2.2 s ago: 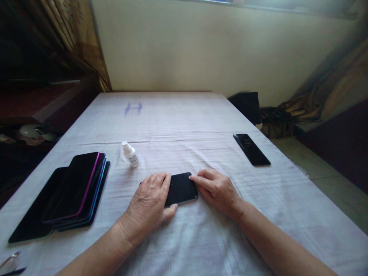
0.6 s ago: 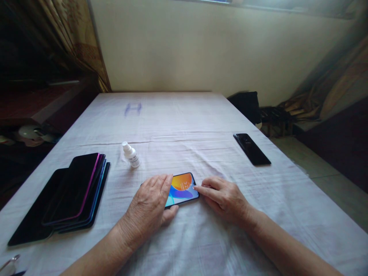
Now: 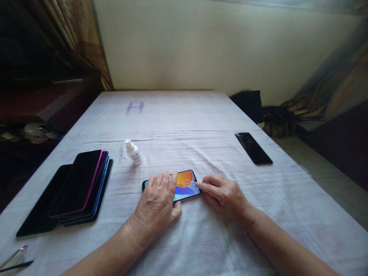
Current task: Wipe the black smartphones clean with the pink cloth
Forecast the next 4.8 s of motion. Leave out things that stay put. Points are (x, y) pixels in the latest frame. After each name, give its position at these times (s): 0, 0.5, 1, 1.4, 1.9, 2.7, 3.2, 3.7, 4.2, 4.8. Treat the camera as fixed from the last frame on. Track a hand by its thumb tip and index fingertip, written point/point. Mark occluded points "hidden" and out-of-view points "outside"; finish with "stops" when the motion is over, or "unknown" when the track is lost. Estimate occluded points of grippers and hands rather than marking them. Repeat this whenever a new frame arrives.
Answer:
black smartphone: (173, 188) (173, 188) (173, 188) (174, 188) (173, 188) (172, 190) (171, 194) (171, 197) stops
small pink cloth: (197, 183) (194, 178) (194, 178) (193, 181) (190, 173) (190, 171) (200, 183) (200, 181) (189, 173) (196, 177)
left hand: (172, 198)/(177, 172) (173, 198)/(176, 172) (171, 199)/(178, 171) (172, 199)/(177, 171) (172, 199)/(176, 173) (156, 207)/(150, 179) (146, 214)/(147, 187) (152, 223)/(152, 192) stops
right hand: (205, 188)/(194, 186) (201, 183)/(193, 181) (202, 183)/(193, 181) (202, 184)/(192, 182) (198, 176)/(189, 175) (198, 174)/(188, 173) (206, 187)/(194, 185) (201, 188)/(190, 181) (194, 178)/(185, 172) (196, 185)/(186, 172)

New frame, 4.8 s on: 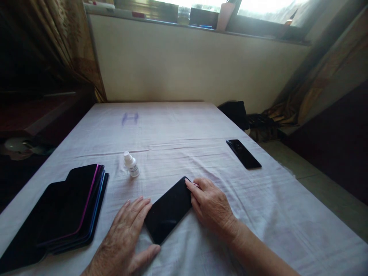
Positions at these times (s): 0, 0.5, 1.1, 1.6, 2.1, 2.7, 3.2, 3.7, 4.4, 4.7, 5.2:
small pink cloth: (195, 185) (190, 181) (192, 179) (192, 182) (191, 186) (195, 187) (194, 192) (196, 191) (199, 189) (196, 193) (201, 190)
right hand: (195, 194)/(185, 181) (192, 186)/(183, 180) (192, 184)/(182, 177) (191, 185)/(181, 181) (193, 190)/(181, 184) (197, 192)/(184, 185) (196, 197)/(184, 190) (198, 197)/(185, 190) (202, 194)/(189, 187) (199, 198)/(185, 191) (204, 197)/(190, 188)

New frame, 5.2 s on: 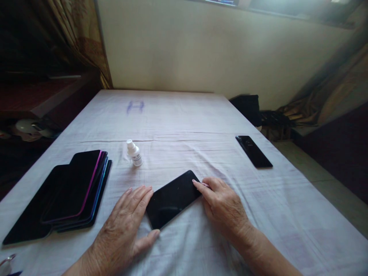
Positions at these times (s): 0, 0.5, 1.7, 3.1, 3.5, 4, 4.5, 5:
small pink cloth: (204, 185) (207, 190) (214, 191) (208, 196) (213, 190) (213, 190) (212, 192) (204, 190)
right hand: (207, 192)/(193, 182) (210, 196)/(196, 186) (216, 198)/(200, 191) (210, 203)/(193, 197) (213, 197)/(199, 193) (213, 197)/(199, 191) (212, 199)/(197, 193) (206, 196)/(192, 191)

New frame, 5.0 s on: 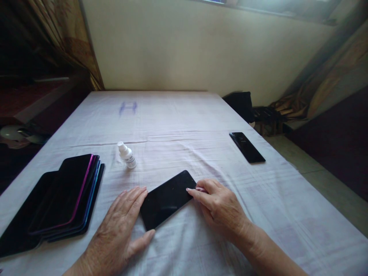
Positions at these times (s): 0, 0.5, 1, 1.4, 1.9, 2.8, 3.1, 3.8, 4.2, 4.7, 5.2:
small pink cloth: (199, 189) (192, 177) (193, 175) (203, 186) (202, 199) (202, 198) (198, 200) (205, 192) (201, 195) (201, 196) (197, 199)
right hand: (201, 194)/(187, 191) (192, 183)/(180, 180) (193, 180)/(181, 178) (203, 192)/(189, 185) (203, 205)/(187, 196) (201, 203)/(189, 193) (197, 205)/(184, 197) (203, 198)/(192, 189) (199, 202)/(187, 193) (201, 202)/(187, 194) (197, 206)/(183, 196)

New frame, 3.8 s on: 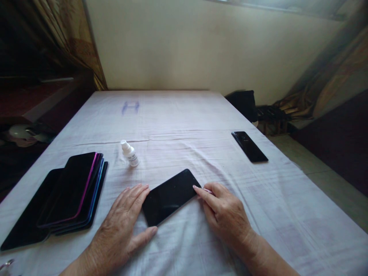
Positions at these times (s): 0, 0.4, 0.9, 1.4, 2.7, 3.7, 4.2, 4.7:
small pink cloth: (206, 190) (202, 193) (202, 194) (198, 197) (201, 191) (186, 188) (197, 182) (196, 181)
right hand: (204, 196)/(193, 187) (200, 200)/(188, 191) (201, 200)/(188, 192) (198, 203)/(185, 194) (200, 197)/(188, 188) (184, 195)/(176, 189) (194, 187)/(186, 182) (193, 186)/(185, 180)

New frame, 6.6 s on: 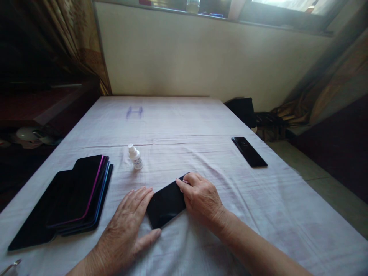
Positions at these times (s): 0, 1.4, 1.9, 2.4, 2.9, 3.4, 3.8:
small pink cloth: (185, 182) (186, 190) (188, 193) (187, 195) (189, 198) (190, 201) (192, 203)
right hand: (184, 188)/(175, 183) (185, 194)/(175, 188) (188, 197)/(177, 190) (186, 201)/(175, 193) (188, 203)/(176, 195) (190, 206)/(178, 198) (192, 208)/(179, 200)

